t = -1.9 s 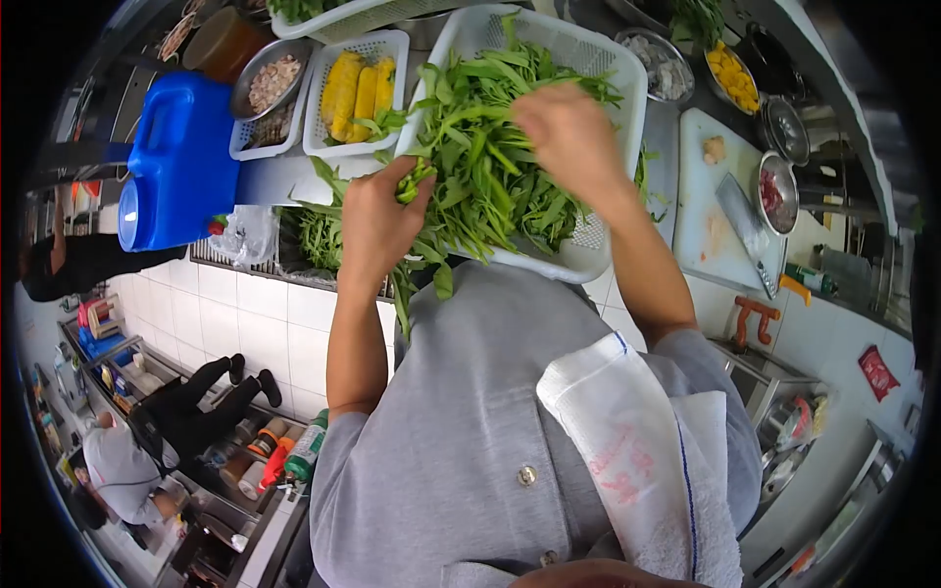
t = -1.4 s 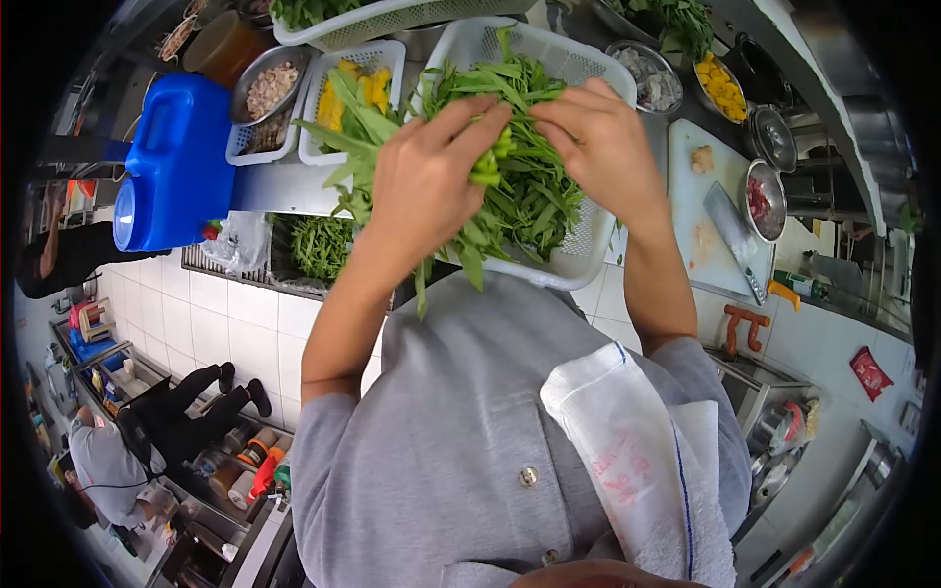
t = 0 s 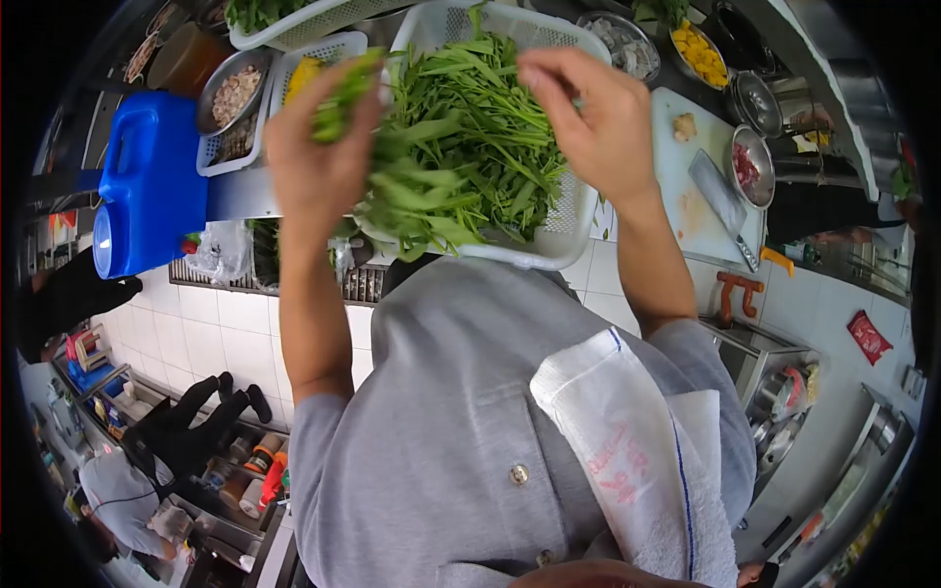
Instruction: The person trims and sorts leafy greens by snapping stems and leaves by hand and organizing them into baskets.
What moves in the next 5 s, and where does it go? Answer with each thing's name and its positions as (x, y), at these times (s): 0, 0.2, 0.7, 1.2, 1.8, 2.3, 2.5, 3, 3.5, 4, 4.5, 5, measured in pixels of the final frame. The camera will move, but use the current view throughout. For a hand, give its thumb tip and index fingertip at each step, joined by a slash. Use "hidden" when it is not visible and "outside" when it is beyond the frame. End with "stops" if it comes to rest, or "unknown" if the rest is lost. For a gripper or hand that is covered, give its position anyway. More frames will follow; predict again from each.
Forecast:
bunch of leafy green stems: (375, 154) (300, 181) (400, 150) (402, 159) (499, 157) (487, 213) (451, 199) (305, 218) (384, 209) (374, 202) (366, 191) (345, 206)
left hand: (376, 88)/(376, 58) (297, 106)/(294, 93) (423, 98)/(428, 77) (424, 105)/(419, 85) (529, 124)/(535, 97) (475, 142)/(471, 117) (426, 114)/(418, 97) (222, 144)/(237, 179) (354, 115)/(343, 101) (357, 107)/(349, 93) (352, 109)/(343, 92) (334, 110)/(335, 120)
right hand: (526, 89)/(529, 76) (528, 158)/(528, 150) (535, 131)/(540, 119) (566, 93)/(557, 82) (612, 98)/(606, 85) (538, 176)/(544, 117) (506, 202)/(498, 159) (548, 151)/(550, 139) (506, 140)/(516, 140) (583, 121)/(587, 102) (590, 130)/(589, 117) (580, 134)/(587, 131)

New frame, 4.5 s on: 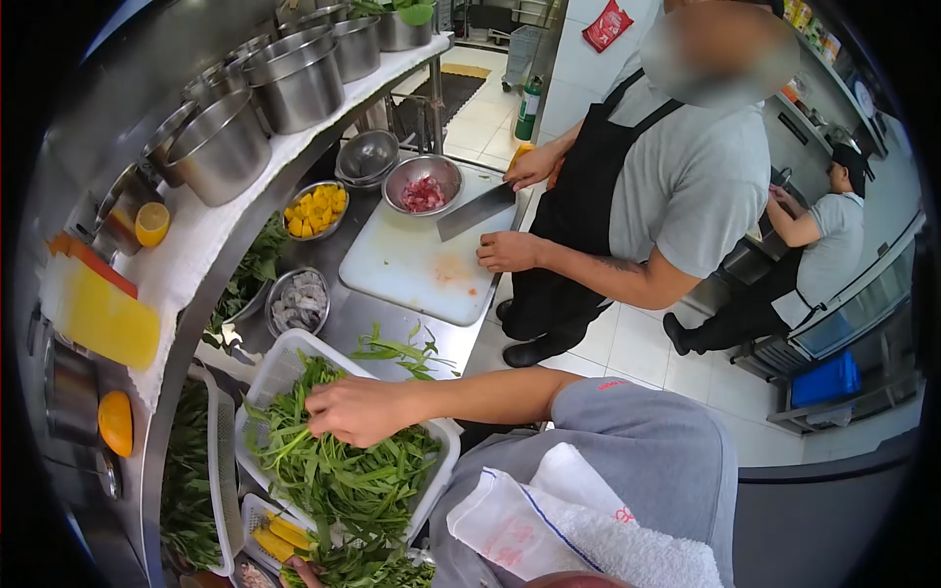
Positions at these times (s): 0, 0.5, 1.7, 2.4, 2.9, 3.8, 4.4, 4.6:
bunch of leafy green stems: (353, 566) (360, 578) (333, 504) (363, 581) (345, 572) (355, 550) outside outside
single leafy green stem: hidden hidden hidden (326, 435) (280, 437) hidden hidden hidden
single leafy green stem: hidden hidden hidden hidden hidden hidden (323, 440) (267, 427)
left hand: (297, 557)/(286, 553) (296, 563)/(302, 562) (339, 490)/(316, 466) (343, 573)/(335, 575) (317, 560)/(309, 564) (288, 520)/(289, 514) outside outside
right hand: (335, 436)/(326, 434) (340, 438)/(338, 432) (341, 462)/(331, 455) (350, 416)/(341, 419) (310, 397)/(299, 397) (348, 523)/(316, 516) (329, 414)/(323, 408) (287, 399)/(280, 396)

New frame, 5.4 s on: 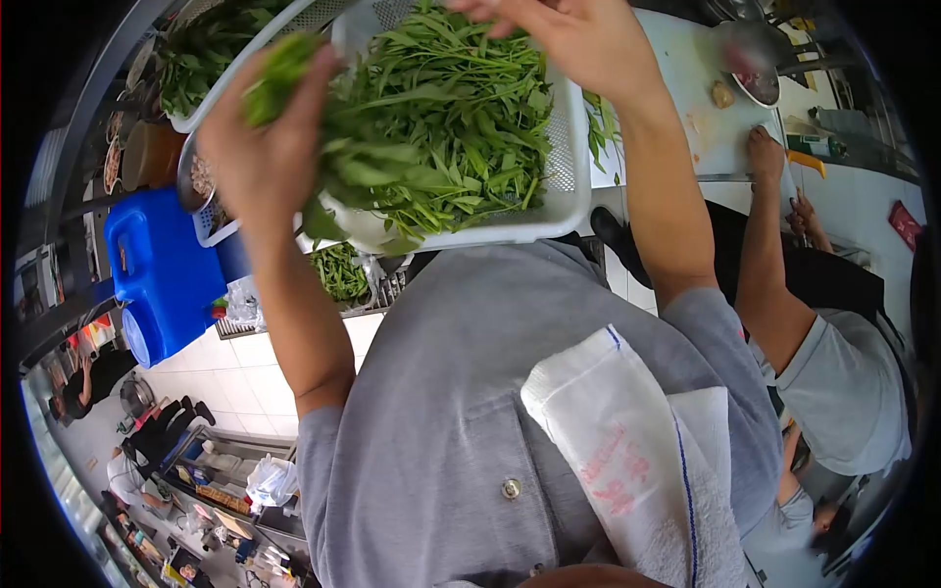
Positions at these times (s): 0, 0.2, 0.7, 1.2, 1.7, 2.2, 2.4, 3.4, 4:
bunch of leafy green stems: (338, 132) (227, 280) (285, 270) (387, 217) (388, 151) (367, 159) (327, 191) (420, 169) (346, 248)
left hand: (324, 59)/(310, 43) (148, 245)/(147, 222) (278, 222)/(261, 206) (390, 164)/(379, 151) (403, 106)/(403, 71) (360, 104)/(340, 84) (288, 142)/(273, 127) (465, 137)/(465, 111) (323, 223)/(307, 205)
right hand: (486, 10)/outside (513, 85)/(502, 79) (479, 55)/(454, 36) (488, 49)/(473, 44) (476, 64)/(467, 49) (563, 66)/(548, 57) (528, 92)/(519, 82) (504, 124)/(505, 117) (502, 68)/(498, 62)

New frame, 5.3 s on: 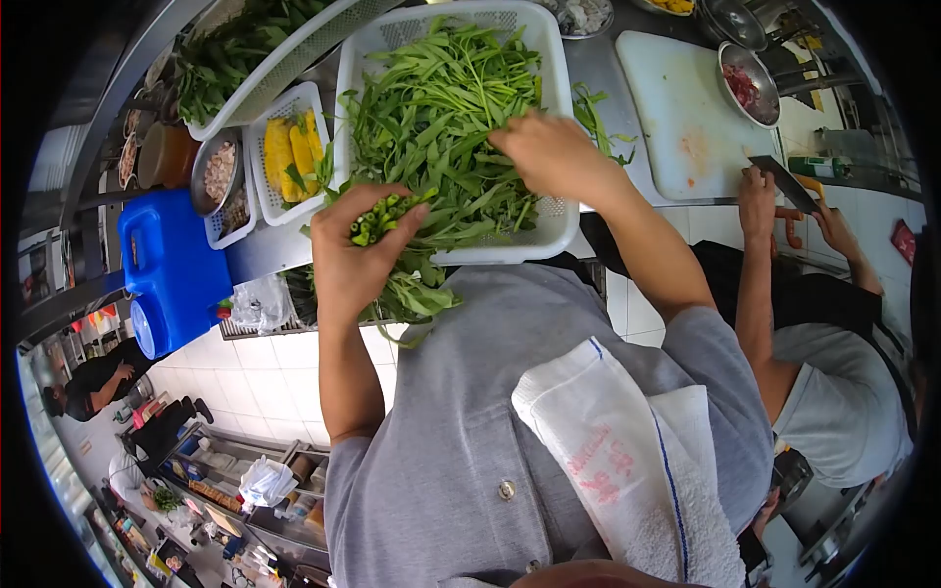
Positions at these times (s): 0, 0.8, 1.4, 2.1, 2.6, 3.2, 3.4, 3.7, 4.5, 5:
bunch of leafy green stems: (394, 247) (369, 247) (366, 237) (363, 247) (362, 269) (344, 232) (357, 238) (343, 262) (389, 243) (397, 257)
left hand: (412, 212)/(402, 193) (372, 202)/(347, 185) (333, 187)/(311, 179) (362, 207)/(347, 184) (345, 229)/(322, 216) (327, 189)/(301, 176) (334, 189)/(315, 183) (301, 223)/(284, 215) (393, 204)/(372, 180) (401, 229)/(388, 208)
right hand: (523, 158)/(501, 148) (474, 98)/(466, 83) (483, 92)/(482, 90) (468, 62)/(459, 50) (488, 107)/(471, 93) (398, 174)/(406, 161) (387, 232)/(395, 218) (481, 79)/(479, 75) (411, 177)/(391, 156) (480, 180)/(460, 161)

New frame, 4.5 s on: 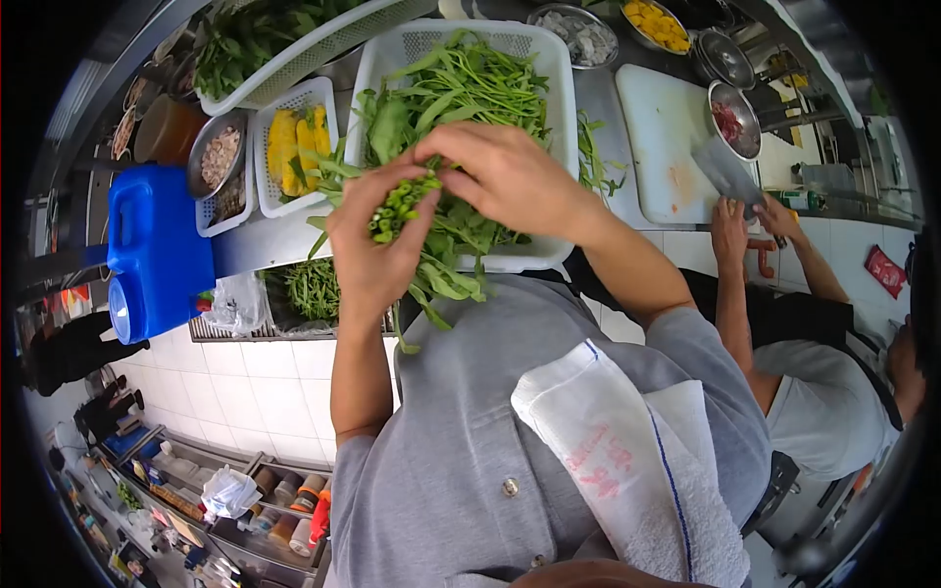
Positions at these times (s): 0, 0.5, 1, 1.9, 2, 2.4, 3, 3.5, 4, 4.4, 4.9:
bunch of leafy green stems: (415, 232) (415, 250) (369, 268) (382, 253) (380, 260) (393, 243) (414, 157) (406, 161) (433, 186) (420, 206) (368, 253)
single leafy green stem: hidden hidden hidden (453, 91) (449, 83) (466, 28) (464, 108) hidden hidden hidden hidden
left hand: (423, 194)/(408, 167) (422, 222)/(412, 200) (367, 222)/(343, 206) (377, 210)/(355, 194) (380, 214)/(358, 196) (399, 196)/(378, 176) (453, 129)/(454, 100) (415, 118)/(395, 101) (444, 137)/(410, 122) (386, 166)/(351, 155) (312, 224)/(282, 199)
right hand: (443, 171)/(428, 147) (496, 187)/(479, 167) (508, 82)/(507, 78) (526, 92)/(509, 58) (527, 87)/(507, 47) (559, 61)/(538, 27) (491, 116)/(482, 95) (524, 62)/(518, 61) (466, 87)/(467, 78) (493, 75)/(500, 70) (413, 210)/(401, 195)

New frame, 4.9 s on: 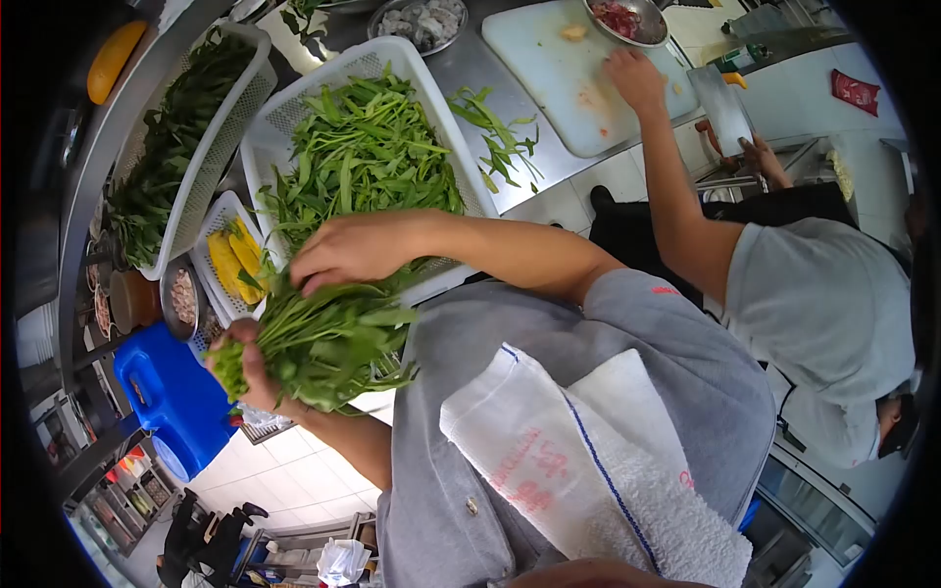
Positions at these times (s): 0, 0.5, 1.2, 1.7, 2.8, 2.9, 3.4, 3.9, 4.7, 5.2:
bunch of leafy green stems: (306, 345) (282, 404) (285, 406) (297, 319) (330, 336) (328, 334) (340, 308) (312, 355) (300, 365) (285, 327)
single leafy green stem: hidden (340, 166) (323, 120) (280, 263) hidden hidden hidden hidden hidden hidden
single leafy green stem: hidden hidden hidden hidden hidden hidden hidden (354, 134) (266, 117) (266, 209)
left hand: (253, 347)/(224, 338) (224, 443)/(203, 430) (253, 428)/(214, 420) (271, 285)/(245, 282) (307, 293)/(277, 276) (307, 291)/(277, 272) (316, 271)/(285, 264) (285, 333)/(242, 321) (267, 349)/(231, 343) (271, 299)/(234, 295)
right hand: (320, 293)/(308, 283) (375, 158)/(360, 147) (354, 125)/(346, 115) (309, 259)/(304, 251) (315, 279)/(308, 281) (318, 274)/(309, 273) (326, 262)/(330, 248) (396, 124)/(387, 125) (326, 82)/(317, 78) (301, 160)/(292, 158)

